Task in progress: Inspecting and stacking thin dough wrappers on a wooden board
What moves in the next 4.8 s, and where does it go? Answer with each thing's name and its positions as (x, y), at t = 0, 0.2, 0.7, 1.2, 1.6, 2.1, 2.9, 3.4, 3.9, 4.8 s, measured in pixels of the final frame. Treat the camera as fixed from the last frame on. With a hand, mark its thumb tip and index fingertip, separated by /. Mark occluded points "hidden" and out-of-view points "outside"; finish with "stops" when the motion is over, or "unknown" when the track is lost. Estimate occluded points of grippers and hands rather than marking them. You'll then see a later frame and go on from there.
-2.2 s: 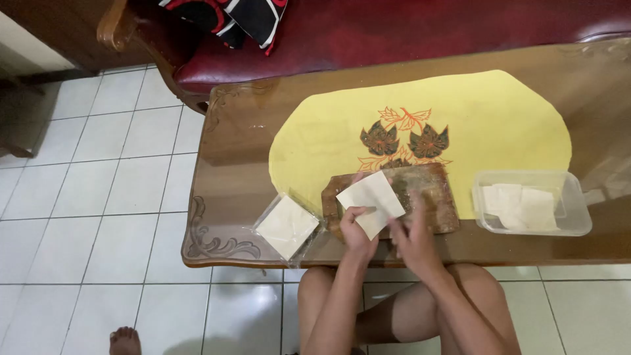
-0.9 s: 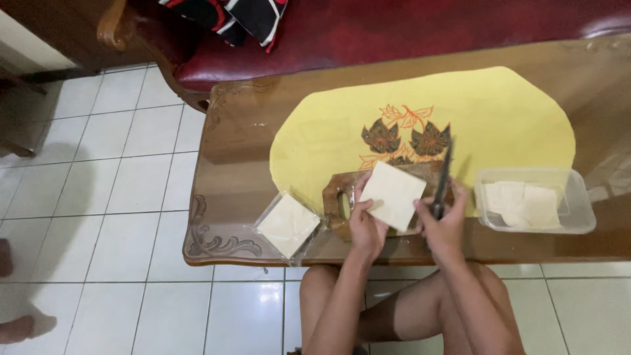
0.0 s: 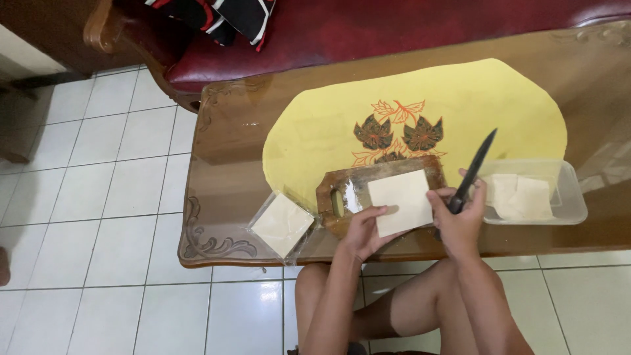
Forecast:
stack of square white dough wrappers: (401, 202) (389, 207) (368, 195) (367, 195) (367, 195) (365, 198) (370, 197) (376, 195) (379, 195) (381, 198)
black kitchen knife: (463, 189) (437, 195) (383, 216) (390, 209) (381, 219) (405, 206) (408, 210) (416, 207) (439, 199) (441, 196)
left hand: (383, 209)/(396, 203) (382, 204)/(392, 201) (357, 195)/(365, 185) (337, 182)/(358, 168) (341, 183)/(364, 175) (339, 185)/(361, 175) (348, 178)/(365, 170) (356, 189)/(370, 181) (351, 192)/(351, 173) (365, 205)/(375, 190)
right hand: (431, 193)/(464, 173) (411, 196)/(443, 177) (393, 212)/(410, 204) (395, 212)/(413, 204) (383, 222)/(398, 197) (405, 207)/(423, 182) (404, 213)/(415, 191) (395, 216)/(429, 192) (409, 206)/(441, 194) (410, 203)/(427, 190)

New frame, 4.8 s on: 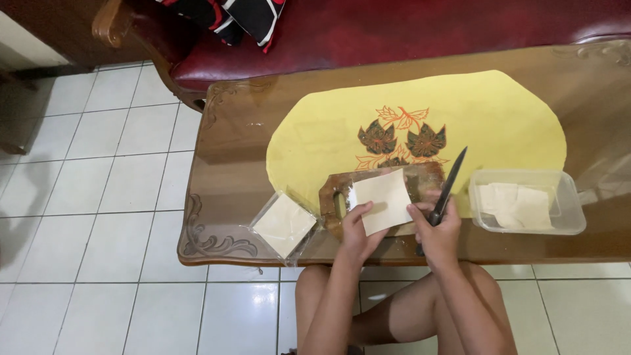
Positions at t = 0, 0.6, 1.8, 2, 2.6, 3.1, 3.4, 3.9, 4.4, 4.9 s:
stack of square white dough wrappers: (383, 201) (367, 193) (376, 194) stops
black kitchen knife: (442, 201) (390, 216) (402, 207) (413, 204) (415, 199) (403, 207) (403, 206) (405, 208) (416, 198) (412, 204)
left hand: (366, 208)/(376, 193) (362, 203)/(362, 189) (369, 190)/(382, 183) (372, 196)/(390, 176) (372, 195)/(383, 188) (373, 201)/(382, 195) (373, 200)/(381, 193) (374, 201)/(380, 195) (370, 204)/(374, 195) (366, 198)/(373, 188)
right hand: (411, 207)/(429, 195) (399, 214)/(400, 200) (404, 207)/(418, 193) (410, 204)/(427, 191) (407, 198)/(427, 179) (401, 206)/(417, 191) (400, 205)/(415, 190) (402, 206)/(414, 192) (409, 199)/(423, 192) (408, 209)/(430, 200)

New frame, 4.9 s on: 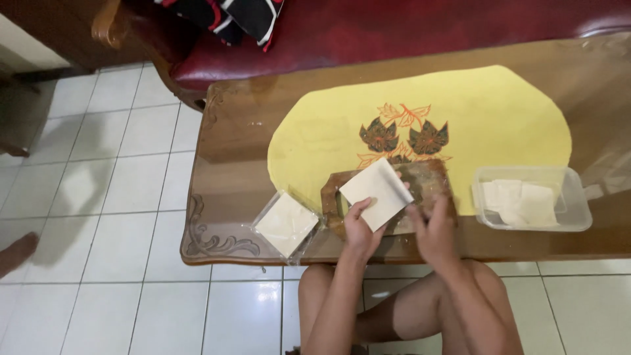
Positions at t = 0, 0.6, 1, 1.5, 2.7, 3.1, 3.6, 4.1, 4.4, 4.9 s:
black kitchen knife: (413, 202) (406, 203) (393, 211) (395, 212) (412, 200) (404, 204) (406, 203) (405, 204) (404, 205) (416, 202)
left hand: (367, 196)/(374, 186) (362, 200)/(368, 190) (363, 196)/(370, 180) (371, 204)/(378, 188) (365, 214)/(370, 191) (365, 209)/(370, 189) (364, 211)/(368, 196) (368, 211)/(370, 193) (376, 207)/(382, 201) (373, 205)/(383, 194)
right hand: (409, 207)/(431, 197) (407, 204)/(416, 197) (397, 215)/(406, 203) (398, 215)/(396, 216) (415, 204)/(411, 202) (408, 206)/(404, 203) (408, 203)/(417, 191) (407, 203)/(413, 190) (402, 208)/(413, 196) (415, 200)/(425, 192)

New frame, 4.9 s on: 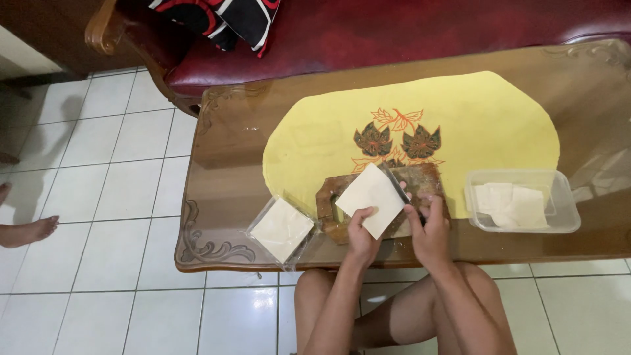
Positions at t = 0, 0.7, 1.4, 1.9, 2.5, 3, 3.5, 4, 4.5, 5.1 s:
stack of square white dough wrappers: (372, 200) (380, 200) (389, 212) (365, 199) stops
black kitchen knife: (411, 204) (421, 216) (445, 200) (397, 217) (385, 218) (391, 216) (395, 214) (393, 216) (389, 216) (383, 219)
left hand: (368, 208)/(378, 196) (382, 207)/(386, 201) (382, 213)/(389, 210) (359, 184)/(366, 175) (365, 210)/(371, 198) (364, 213)/(369, 198) (366, 209)/(373, 195) (359, 207)/(364, 192) (360, 208)/(368, 195) (362, 208)/(370, 198)
right hand: (410, 202)/(420, 194) (401, 213)/(419, 204) (414, 206)/(430, 191) (392, 218)/(404, 197) (385, 218)/(406, 188) (389, 213)/(408, 182) (398, 216)/(412, 191) (392, 216)/(408, 186) (391, 215)/(413, 179) (382, 219)/(405, 188)

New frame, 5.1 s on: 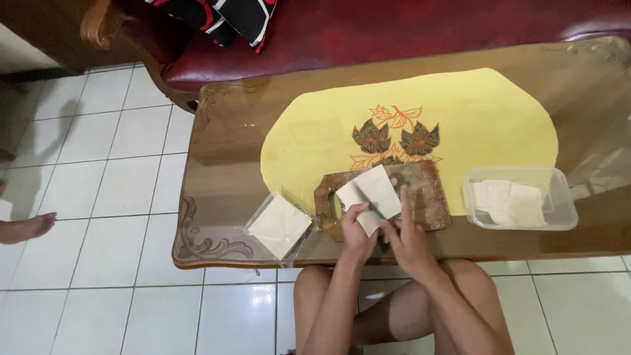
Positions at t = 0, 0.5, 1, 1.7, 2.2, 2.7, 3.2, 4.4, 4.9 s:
stack of square white dough wrappers: (369, 199) (370, 199) (372, 201) (371, 200) (366, 198) (372, 198) (403, 205) (373, 202) (372, 202)
black kitchen knife: (384, 218) (402, 205) (393, 213) (403, 205) (395, 212) (417, 209) (461, 197) (401, 205) (387, 214)
left hand: (362, 207)/(371, 197) (362, 199)/(370, 185) (364, 204)/(372, 191) (365, 198)/(374, 183) (360, 198)/(365, 181) (362, 202)/(361, 189) (376, 211)/(390, 189) (368, 205)/(374, 186) (364, 207)/(371, 192)
right hand: (382, 219)/(406, 187) (400, 201)/(428, 173) (393, 211)/(414, 182) (399, 200)/(420, 175) (396, 210)/(413, 186) (394, 213)/(404, 200) (433, 195)/(450, 187) (403, 200)/(418, 179) (389, 214)/(407, 186)

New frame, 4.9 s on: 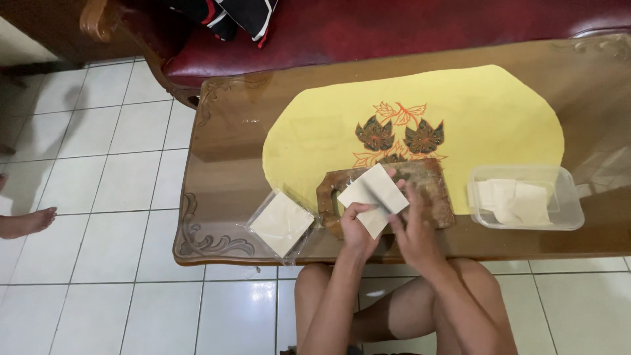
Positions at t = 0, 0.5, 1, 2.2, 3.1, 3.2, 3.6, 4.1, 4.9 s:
black kitchen knife: (389, 213) (408, 202) (403, 209) (414, 201) (402, 205) stops
left hand: (365, 206)/(373, 191) (361, 204)/(368, 188) (364, 202)/(369, 188) (369, 197)/(376, 185) (372, 200)/(381, 188) (370, 202)/(380, 192) (373, 203)/(381, 192) (373, 198)/(386, 186) (371, 194)/(384, 181)
right hand: (391, 212)/(410, 184) (407, 201)/(423, 179) (401, 206)/(410, 184) (411, 202)/(427, 184) (399, 203)/(418, 176) (398, 203)/(417, 177) (401, 202)/(424, 183) (404, 207)/(427, 187) (405, 207)/(423, 187)

